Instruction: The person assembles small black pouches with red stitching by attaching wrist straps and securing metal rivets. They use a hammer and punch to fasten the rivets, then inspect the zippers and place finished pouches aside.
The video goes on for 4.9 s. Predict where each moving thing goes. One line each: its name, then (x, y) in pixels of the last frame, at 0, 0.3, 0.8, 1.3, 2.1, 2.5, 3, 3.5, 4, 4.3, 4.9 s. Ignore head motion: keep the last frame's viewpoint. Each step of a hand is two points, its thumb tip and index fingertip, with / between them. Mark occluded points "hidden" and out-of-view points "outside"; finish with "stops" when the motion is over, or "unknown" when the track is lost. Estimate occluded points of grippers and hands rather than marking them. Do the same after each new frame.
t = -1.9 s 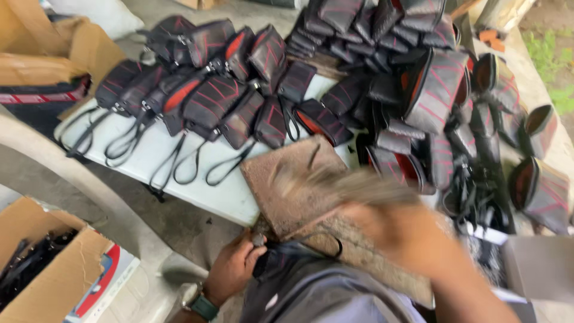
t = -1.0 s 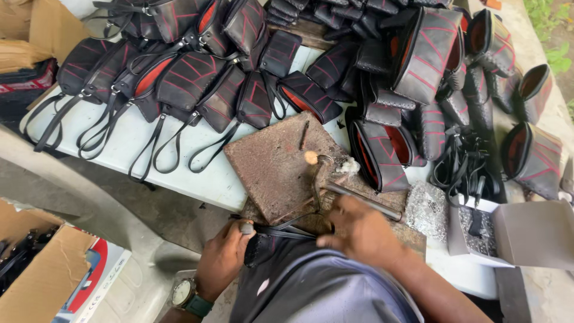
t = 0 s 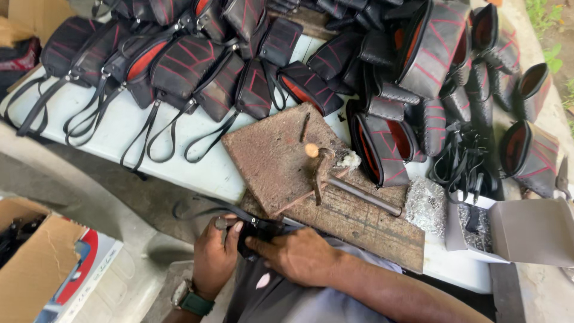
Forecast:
metal claw hammer: (352, 190) (352, 190) (352, 190) (349, 190) (311, 219) (376, 209) (408, 241) stops
thick metal rivet setter: (226, 223) (215, 223) (244, 221) (259, 224) (264, 217) (241, 221) (226, 215) (245, 175) hidden hidden hidden
black red-stitched pouch with wrist strap: (260, 238) (255, 236) (263, 240) (267, 239) (265, 238) (263, 236) (258, 240) (288, 251) (428, 189) (439, 181) (413, 177)
left hand: (239, 224)/(232, 217) (223, 226)/(220, 230) (258, 228)/(256, 225) (266, 232)/(265, 224) (270, 228)/(265, 221) (254, 221)/(252, 213) (235, 221)/(236, 216) (254, 189)/(251, 184) (298, 179)/(305, 150) (338, 182)/(334, 139) (379, 198)/(370, 150)
right hand: (265, 268)/(250, 240) (269, 266)/(251, 241) (308, 238)/(305, 222) (351, 206)/(359, 184) (364, 201)/(363, 190) (388, 219)/(390, 201) (267, 275)/(260, 264) (290, 279)/(294, 273) (398, 201)/(404, 196) (429, 174)/(438, 166) (402, 209)/(406, 191)

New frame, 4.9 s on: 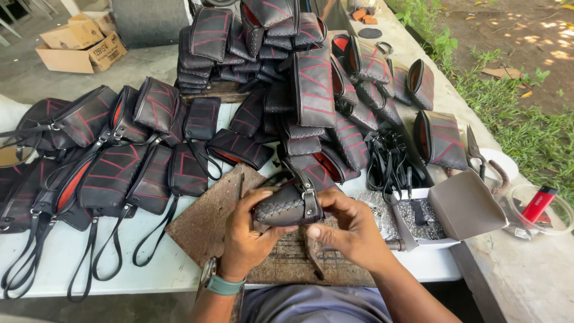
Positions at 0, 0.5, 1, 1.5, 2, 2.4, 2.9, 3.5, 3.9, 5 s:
black red-stitched pouch with wrist strap: (287, 205) (280, 215) (281, 234) (276, 225) (132, 107) (188, 87) (216, 92) (225, 111) stops
black red-stitched pouch without strap: (239, 149) (239, 149) (239, 149) (239, 149) (239, 149) (239, 149) (239, 149) (256, 145) (271, 146) (330, 210)
small black leather tab: (418, 213) (418, 213) (418, 213) (418, 213) (418, 213) (418, 213) (418, 213) (418, 213) (418, 213) (427, 199)
left hand: (293, 225)/(265, 189) (291, 239)/(273, 198) (299, 254)/(289, 219) (296, 243)/(291, 205) (179, 159)/(178, 162) (205, 116)/(205, 117) (213, 114)/(214, 123) (243, 144)/(246, 136) (262, 166)/(269, 151) (318, 220)/(322, 208)
right hand: (312, 228)/(313, 210) (317, 218)/(305, 205) (326, 209)/(313, 210) (320, 212)/(308, 205) (350, 183)/(358, 164) (314, 203)/(317, 195) (310, 202)/(312, 198) (309, 209)/(311, 206) (337, 212)/(338, 201) (420, 204)/(423, 189)

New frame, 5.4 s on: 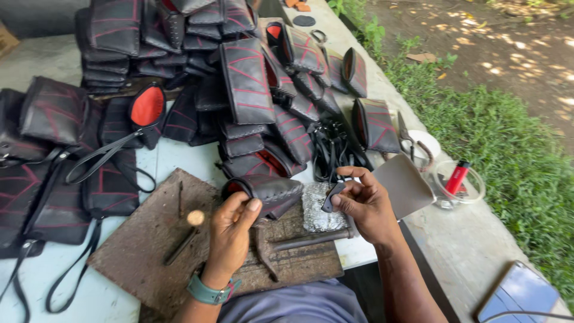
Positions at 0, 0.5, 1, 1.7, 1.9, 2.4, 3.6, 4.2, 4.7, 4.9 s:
small black leather tab: (334, 197) (267, 211) (256, 208) (252, 206) (247, 203) (259, 211) (259, 206) (263, 210) (267, 211) (270, 210)
pen with black cap: hidden hidden hidden hidden (369, 196) (303, 212) (301, 205) (340, 205) (335, 183) (320, 193)
left hand: (256, 199)/(263, 199) (252, 199)/(254, 211) (252, 204)/(254, 205) (247, 198)/(246, 200) (244, 199)/(244, 200) (256, 206)/(260, 201) (256, 202)/(253, 209) (261, 204)/(253, 210) (265, 205)/(264, 203) (268, 207)/(265, 205)
right hand: (336, 199)/(339, 175) (270, 210)/(279, 190) (357, 166)/(368, 165) (354, 177)/(368, 162) (363, 184)/(365, 177) (288, 231)/(283, 225) (270, 218)/(272, 227) (335, 196)/(318, 205) (309, 193)/(315, 183) (291, 201)/(300, 193)

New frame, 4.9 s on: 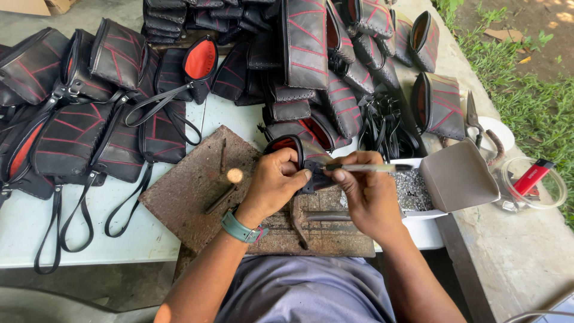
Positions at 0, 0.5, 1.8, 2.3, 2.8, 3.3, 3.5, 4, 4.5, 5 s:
black red-stitched pouch without strap: (302, 160) (300, 158) (307, 147) (305, 152) (305, 148) (301, 145) (305, 158) (306, 160) (300, 154) (285, 142)
small black leather tab: (310, 178) (316, 178) (323, 170) (322, 175) (319, 173) (314, 169) (328, 178) (327, 178) (409, 184) (408, 182)
pen with black cap: (370, 168) (351, 184) (393, 186) (377, 203) (364, 200) (393, 167) (345, 167) (352, 165) (423, 174) (421, 174)
left hand: (310, 174)/(306, 172) (315, 173)/(312, 168) (315, 162)/(310, 157) (314, 160)/(309, 155) (313, 159)/(306, 156) (309, 161)/(304, 158) (322, 169)/(317, 165) (320, 171)/(315, 170) (286, 154)/(292, 155) (264, 136)/(274, 133)
right hand: (337, 171)/(347, 164) (326, 177)/(331, 169) (342, 177)/(353, 170) (335, 191)/(343, 185) (333, 188)/(338, 182) (347, 180)/(354, 171) (330, 194)/(336, 191) (339, 190)/(338, 192) (414, 193)/(424, 192) (408, 194)/(423, 197)

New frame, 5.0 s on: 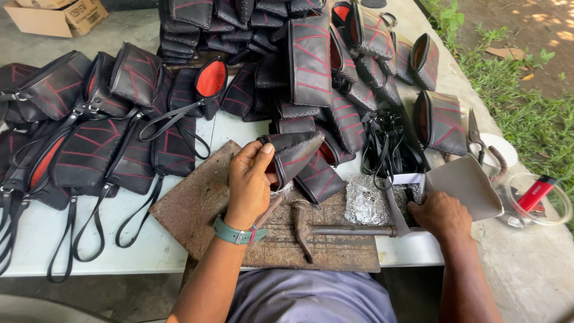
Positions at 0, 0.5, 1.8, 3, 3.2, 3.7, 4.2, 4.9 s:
black red-stitched pouch without strap: (290, 155) (295, 172) (298, 180) (304, 185) (305, 182) (294, 173) (290, 167) (229, 270)
left hand: (269, 149)/(279, 146) (282, 173)/(284, 175) (280, 197)/(278, 168) (287, 189)/(289, 173) (288, 192)/(288, 172) (287, 198)/(286, 181) (276, 194)/(281, 194) (227, 241)/(240, 241)
right hand: (410, 207)/(425, 210) (393, 188)/(409, 170) (302, 182)/(315, 165) (317, 177)/(321, 169) (315, 179)/(320, 170) (308, 191)/(316, 172) (306, 199)/(313, 178) outside/(222, 292)

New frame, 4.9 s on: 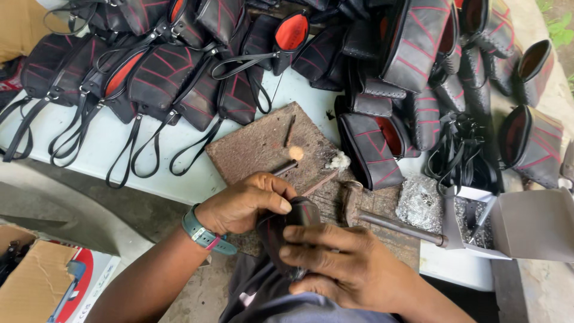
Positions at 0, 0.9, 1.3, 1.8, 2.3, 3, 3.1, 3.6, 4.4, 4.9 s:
thin metal hole punch: (289, 131) (289, 131) (289, 131) (289, 131) (289, 131) (286, 139) (274, 129) (232, 212) (240, 225) (244, 222)
black red-stitched pouch without strap: (289, 233) (238, 269) (237, 253) (244, 244) (240, 239) (240, 241) (238, 245) (243, 249) (250, 251) (252, 252)
square brown work board: (275, 160) (265, 177) (264, 182) (265, 175) (260, 181) stops
left hand: (288, 205)/(300, 209) (237, 224)/(243, 210) (228, 224)/(240, 214) (237, 220)/(244, 210) (281, 152)/(299, 146) (279, 142)/(280, 137) (272, 134)/(270, 128) (240, 212)/(239, 208) (251, 233)/(249, 230) (255, 233)/(248, 230)
right hand: (298, 293)/(284, 254) (252, 300)/(250, 279) (249, 276)/(238, 261) (257, 275)/(244, 260) (257, 272)/(240, 256) (258, 266)/(249, 245) (256, 271)/(246, 249) (254, 273)/(243, 249) (253, 275)/(244, 252) (376, 235)/(383, 217)

